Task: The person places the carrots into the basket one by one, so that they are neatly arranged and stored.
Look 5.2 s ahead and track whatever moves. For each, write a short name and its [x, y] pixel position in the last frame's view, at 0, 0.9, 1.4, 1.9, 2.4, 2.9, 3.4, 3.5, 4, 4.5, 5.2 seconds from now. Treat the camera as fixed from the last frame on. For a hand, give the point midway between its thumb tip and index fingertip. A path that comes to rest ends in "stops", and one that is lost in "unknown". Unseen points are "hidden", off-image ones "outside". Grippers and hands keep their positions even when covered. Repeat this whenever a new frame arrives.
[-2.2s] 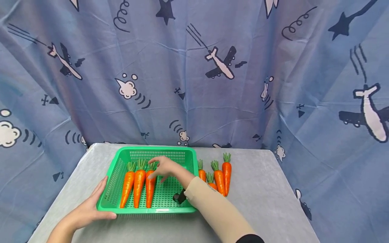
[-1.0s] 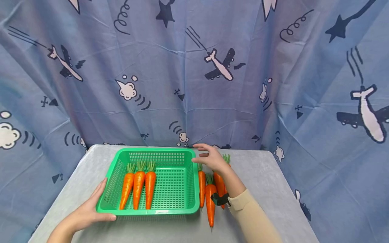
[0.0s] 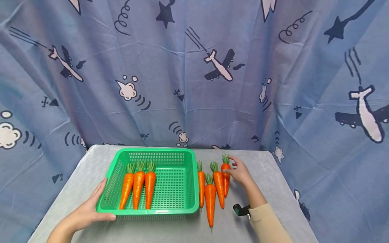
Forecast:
orange carrot with green top: [226, 178] [226, 177] [225, 166] [218, 160] [204, 157] [186, 157] [171, 162] [168, 163] [161, 173] [159, 184] [161, 187]
right hand: [232, 163] [231, 169] [232, 157] [224, 152] [210, 149] [192, 148] [175, 154] [173, 156] [167, 165] [164, 173] [162, 177]

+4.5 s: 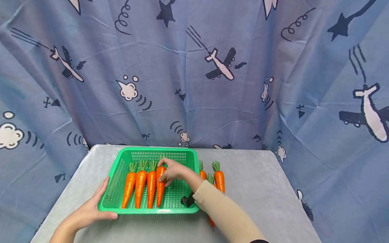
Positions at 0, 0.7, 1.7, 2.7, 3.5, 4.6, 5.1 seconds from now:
orange carrot with green top: [220, 182] [220, 182] [220, 182] [220, 182] [222, 187] [194, 162] [174, 167]
right hand: [165, 173] [164, 177] [175, 157] [216, 158] [224, 177] [199, 150] [179, 157]

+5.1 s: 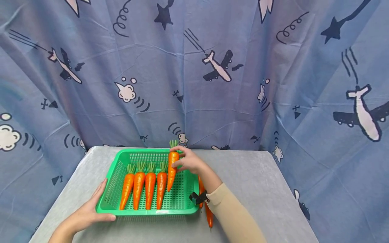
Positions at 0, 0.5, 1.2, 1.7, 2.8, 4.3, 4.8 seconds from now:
orange carrot with green top: [173, 167] [170, 179] [172, 186] [175, 188] stops
orange carrot with green top: [209, 215] [209, 215] [209, 215] [209, 215] [209, 215] [216, 191] [199, 175]
right hand: [177, 158] [175, 170] [177, 176] [179, 179] [191, 156] [217, 179] [200, 162]

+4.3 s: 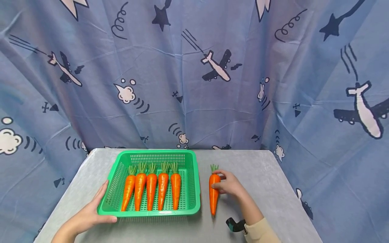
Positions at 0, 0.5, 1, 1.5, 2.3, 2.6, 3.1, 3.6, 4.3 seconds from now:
orange carrot with green top: [214, 192] [195, 176] [185, 187] stops
orange carrot with green top: hidden hidden hidden hidden [201, 176] [205, 173] [192, 165] [179, 181] [174, 184]
right hand: [218, 179] [201, 162] [197, 166] [209, 171] [203, 174] [211, 163] [199, 154] [184, 171] [181, 171]

